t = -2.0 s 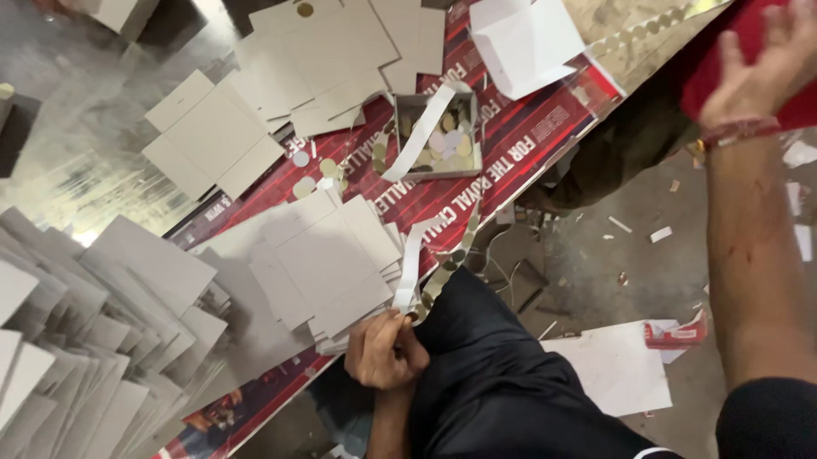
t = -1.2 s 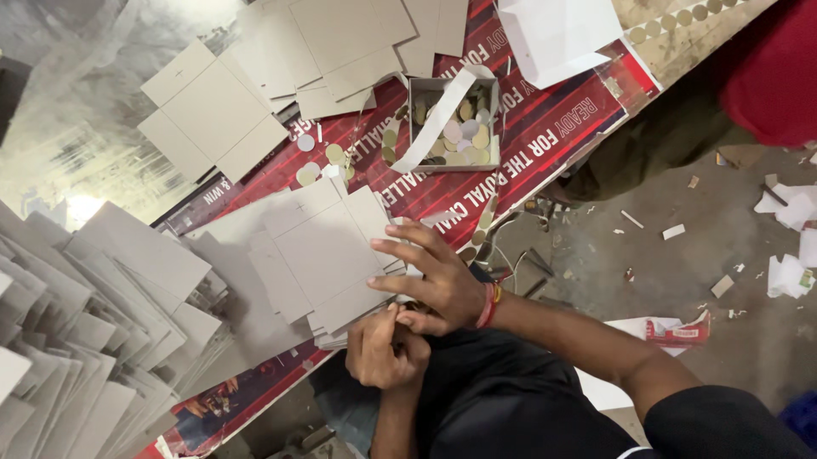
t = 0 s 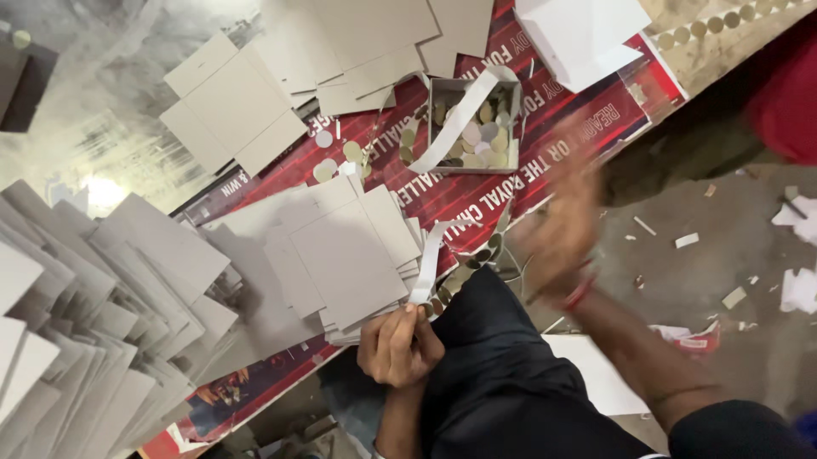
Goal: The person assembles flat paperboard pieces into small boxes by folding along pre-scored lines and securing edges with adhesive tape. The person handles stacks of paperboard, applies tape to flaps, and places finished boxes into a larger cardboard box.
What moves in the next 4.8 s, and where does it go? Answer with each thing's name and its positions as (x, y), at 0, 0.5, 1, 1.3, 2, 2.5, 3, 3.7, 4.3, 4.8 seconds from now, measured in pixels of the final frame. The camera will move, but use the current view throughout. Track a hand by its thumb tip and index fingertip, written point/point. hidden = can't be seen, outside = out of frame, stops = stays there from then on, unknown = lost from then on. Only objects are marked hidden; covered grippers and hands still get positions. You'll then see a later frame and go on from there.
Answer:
strip of round gold stickers: (457, 277) (480, 254) (480, 257) (482, 254) (484, 256) (490, 253) (482, 242) (468, 242) (466, 231) (475, 226)
left hand: (413, 303)/(408, 303) (419, 307)/(401, 302) (417, 303)/(403, 306) (418, 302)/(406, 308) (415, 317)/(403, 310) (420, 309)/(409, 308) (388, 307)/(381, 308) (397, 308)/(391, 306) (364, 261)/(360, 256) (388, 264)/(378, 254)
right hand: (518, 222)/(569, 153) (408, 318)/(375, 308) (406, 322)/(371, 310) (406, 324)/(371, 312) (407, 327)/(374, 314) (410, 322)/(379, 309) (402, 316)/(374, 297) (403, 309)/(405, 302) (383, 268)/(387, 264) (403, 260)/(403, 253)

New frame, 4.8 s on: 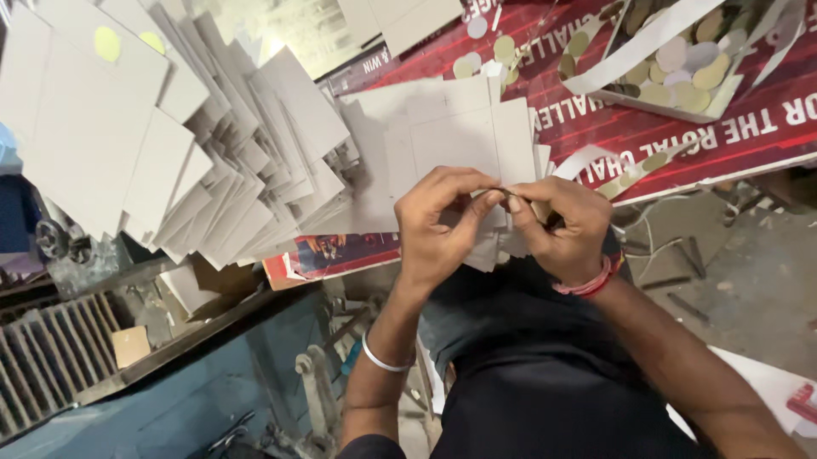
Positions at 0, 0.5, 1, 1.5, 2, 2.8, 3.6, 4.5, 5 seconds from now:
strip of round gold stickers: (615, 186) (582, 155) (582, 145) (583, 145) (588, 149) (605, 188) (609, 175) (635, 167) (604, 202)
flat grey paperboard box blank: (457, 156) (457, 156) (457, 156) (457, 156) (457, 144) (464, 165) (110, 152) (98, 154) (98, 154)
round gold sticker: (499, 190) (418, 97) (435, 93) (443, 99) (443, 99) (448, 125) hidden hidden hidden
left hand: (496, 194)/(490, 180) (417, 96)/(414, 94) (435, 90)/(426, 93) (480, 182)/(453, 142) (491, 182)/(464, 143) (504, 231)/(495, 195) (224, 200)/(169, 178) (442, 222)/(436, 177) (500, 231)/(470, 180)
right hand: (514, 195)/(517, 188) (496, 197)/(496, 189) (497, 212)/(492, 204) (501, 223)/(498, 213) (516, 235)/(512, 225) (520, 256)/(516, 250) (511, 290)/(505, 286) (539, 249)/(544, 216) (514, 252)/(509, 240)

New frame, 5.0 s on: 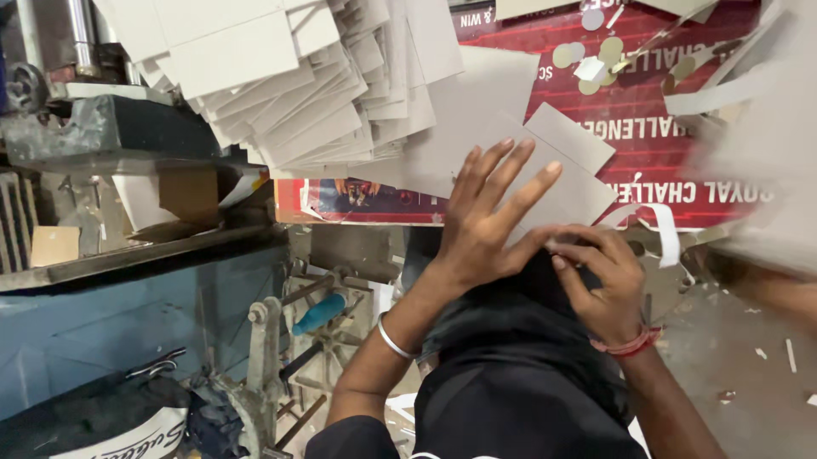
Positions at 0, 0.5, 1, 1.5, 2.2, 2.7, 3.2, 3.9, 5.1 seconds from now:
strip of round gold stickers: (664, 227) (678, 240) (711, 229) (662, 248) (674, 250) (683, 246) (681, 250) (667, 261) (653, 253)
flat grey paperboard box blank: (555, 176) (550, 185) (561, 156) (544, 190) (539, 182) stops
round gold sticker: hidden hidden hidden hidden hidden hidden hidden (524, 148) (537, 128)
left hand: (556, 227)/(552, 168) (537, 226)/(516, 184) (557, 245)/(519, 176) (550, 191)/(541, 139) (538, 217)/(529, 204) (569, 249)/(571, 235) (573, 272)/(563, 259) (514, 154)/(509, 146) (532, 113)/(528, 100)
right hand: (556, 252)/(555, 240) (574, 249)/(590, 239) (593, 217)/(609, 209) (521, 283)/(527, 274) (551, 260)/(563, 226) (549, 266)/(576, 216) (563, 272)/(568, 262) (555, 244)/(562, 239) (536, 247)/(540, 242)

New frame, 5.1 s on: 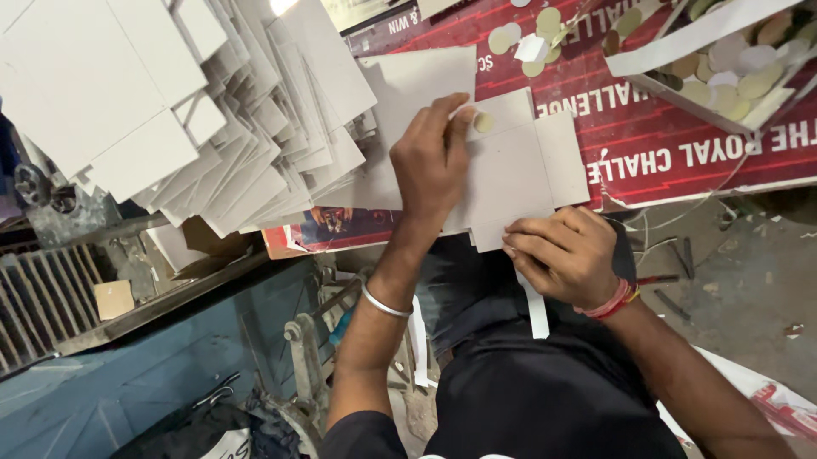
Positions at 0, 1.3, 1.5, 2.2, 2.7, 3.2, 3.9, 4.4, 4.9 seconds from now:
strip of round gold stickers: (625, 236) (683, 205) (681, 206) (688, 203) (638, 230) (678, 206) (676, 207) (639, 230) (612, 230)
flat grey paperboard box blank: (506, 170) (501, 194) (513, 195) (6, 341) (120, 138) stops
round gold sticker: (484, 122) (502, 147) (512, 149) hidden hidden hidden hidden hidden hidden
left hand: (473, 109)/(467, 96) (491, 242)/(496, 242) (521, 263)/(513, 256) (82, 344)/(65, 348) (522, 292)/(504, 283) (541, 276)/(530, 271) (536, 253)/(524, 233) (569, 313)/(571, 296) (569, 302)/(573, 295)
right hand: (509, 244)/(511, 240) (608, 233)/(600, 229) (607, 234)/(601, 231) (614, 225)/(603, 227) (603, 294)/(573, 259) (595, 284)/(584, 239) (596, 188)/(612, 171) (615, 224)/(609, 212) (597, 313)/(621, 283)

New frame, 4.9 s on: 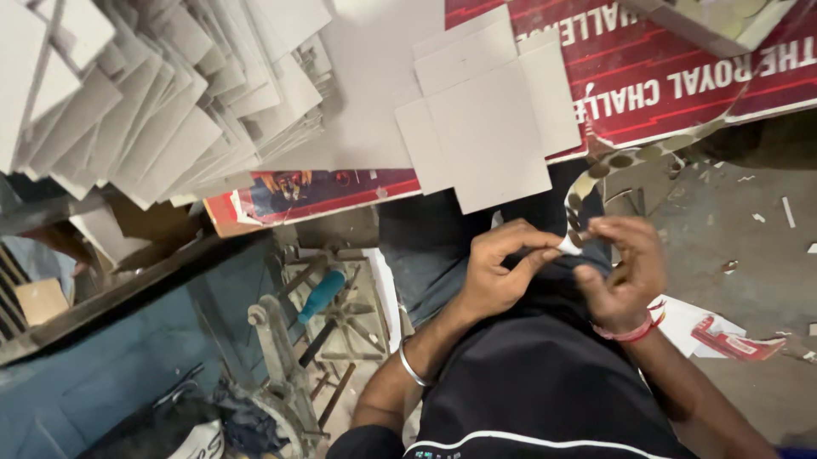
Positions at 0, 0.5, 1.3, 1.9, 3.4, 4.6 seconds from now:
strip of round gold stickers: (597, 171) (621, 163) (611, 177) (591, 184) (620, 149) (632, 164)
round gold sticker: hidden hidden hidden hidden (454, 45) (471, 51)
left hand: (552, 252)/(557, 243) (540, 243)/(561, 229) (538, 245)/(525, 240) (519, 254)/(514, 248) (472, 45)/(454, 9) (480, 179)/(507, 153)
right hand: (583, 260)/(606, 227) (605, 227)/(594, 213) (535, 239)/(540, 230) (533, 238)/(531, 227) (517, 212)/(521, 205) (544, 198)/(546, 193)

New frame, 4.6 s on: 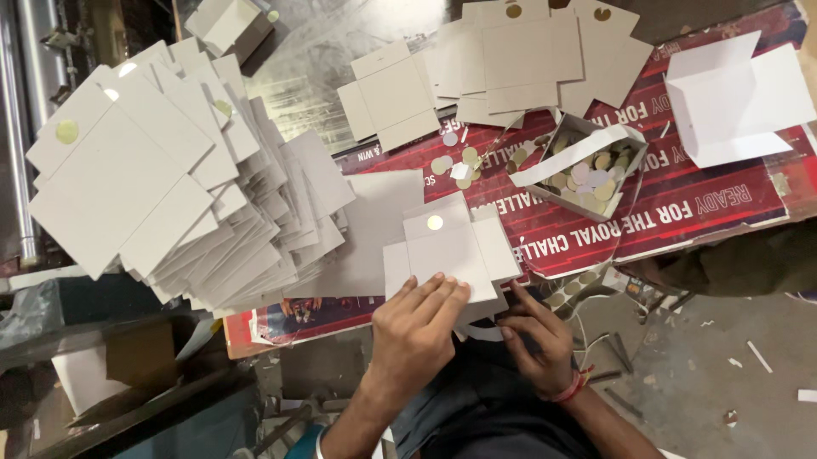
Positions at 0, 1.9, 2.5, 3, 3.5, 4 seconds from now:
strip of round gold stickers: (562, 296) hidden hidden hidden (558, 312) (571, 302)
left hand: (447, 302)/(463, 283) (440, 302)/(443, 286) (463, 297)/(450, 282) (523, 334)/(514, 314) (493, 346)/(490, 341) (458, 346)/(466, 345)

